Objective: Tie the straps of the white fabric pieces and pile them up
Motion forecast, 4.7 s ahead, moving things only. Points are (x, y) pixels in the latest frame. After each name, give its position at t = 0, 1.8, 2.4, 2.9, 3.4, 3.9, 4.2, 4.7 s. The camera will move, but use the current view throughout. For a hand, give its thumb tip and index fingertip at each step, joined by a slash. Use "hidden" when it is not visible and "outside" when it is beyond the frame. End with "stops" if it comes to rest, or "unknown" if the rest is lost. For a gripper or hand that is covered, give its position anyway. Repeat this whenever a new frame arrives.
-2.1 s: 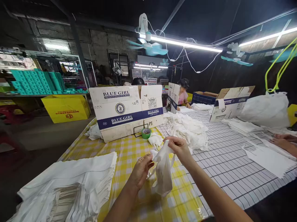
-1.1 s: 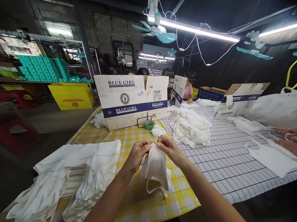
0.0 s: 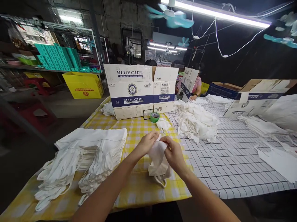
white fabric camisole top with straps: (159, 160) (168, 175) (159, 167) (160, 172) (157, 173) (154, 159) (157, 169) (156, 168)
left hand: (160, 135)/(160, 137) (173, 171)/(175, 173) (140, 163)/(138, 167) (149, 181)/(151, 181) (140, 168)/(139, 172) (131, 159)/(132, 158) (134, 163)/(128, 163) (135, 161)/(132, 165)

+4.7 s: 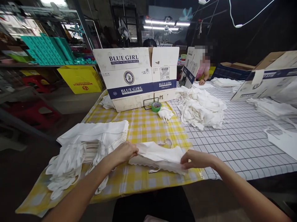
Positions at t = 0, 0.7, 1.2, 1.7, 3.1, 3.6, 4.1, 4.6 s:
white fabric camisole top with straps: (159, 158) (158, 163) (160, 160) (153, 160) (151, 156) (159, 138) (181, 132) (168, 167)
left hand: (137, 153)/(134, 156) (134, 166)/(133, 170) (140, 162)/(137, 167) (146, 139)/(145, 145) (125, 142)/(129, 139) (118, 116)/(123, 112) (90, 92)/(101, 84) (120, 132)/(123, 133)
right hand: (182, 162)/(185, 164) (150, 146)/(151, 150) (164, 126)/(163, 126) (162, 146)/(160, 139) (181, 164)/(175, 159) (200, 144)/(191, 144) (269, 143)/(269, 151) unknown

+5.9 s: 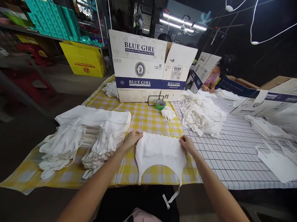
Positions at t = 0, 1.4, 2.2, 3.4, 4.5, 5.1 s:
white fabric camisole top with straps: (161, 153) (191, 165) (160, 146) (160, 148) (158, 139) (158, 139)
left hand: (144, 135)/(142, 135) (164, 160)/(167, 158) (138, 130)/(139, 127) (136, 141)/(135, 141) (143, 127)/(139, 127) (141, 125)/(138, 126)
right hand: (181, 139)/(182, 140) (223, 141)/(221, 145) (184, 137)/(185, 134) (187, 143)/(185, 143) (180, 129)/(178, 132) (179, 130)/(179, 132)

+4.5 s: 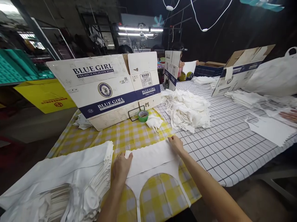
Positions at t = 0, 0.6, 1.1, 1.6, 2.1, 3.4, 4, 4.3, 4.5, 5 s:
left hand: (130, 153)/(127, 156) (127, 154)/(125, 155) (127, 158)/(125, 153) (130, 155)/(127, 147) (138, 169)/(133, 157) (169, 158)/(168, 147) (194, 205)/(196, 185) (187, 191)/(189, 184) (185, 185)/(186, 192) (176, 178)/(176, 188)
right hand: (171, 137)/(171, 142) (170, 139)/(171, 141) (169, 139)/(170, 140) (169, 137)/(169, 136) (175, 151)/(174, 144) outside outside (205, 189)/(203, 192) (191, 185)/(193, 191) (182, 183)/(180, 185)

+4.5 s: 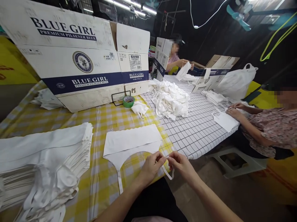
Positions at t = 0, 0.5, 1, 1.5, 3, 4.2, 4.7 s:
left hand: (165, 157)/(164, 163) (157, 154)/(156, 161) (145, 143)/(148, 142) (146, 140)/(148, 141) (146, 141)/(148, 143) (147, 146)/(148, 141) (108, 141)/(103, 141)
right hand: (169, 156)/(170, 161) (161, 157)/(159, 159) (156, 139)/(155, 142) (152, 139)/(151, 143) (153, 139)/(151, 142) (153, 154)/(152, 149) (158, 129)/(160, 130)

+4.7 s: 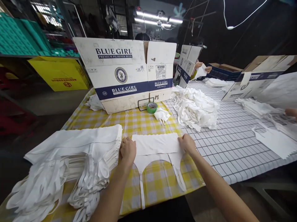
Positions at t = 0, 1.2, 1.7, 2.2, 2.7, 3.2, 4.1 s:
white fabric camisole top with straps: (157, 148) (159, 141) (159, 142) (158, 143) (159, 145) (158, 140) (157, 139)
left hand: (134, 141)/(130, 141) (144, 153)/(146, 142) unknown
right hand: (181, 137)/(183, 139) outside unknown

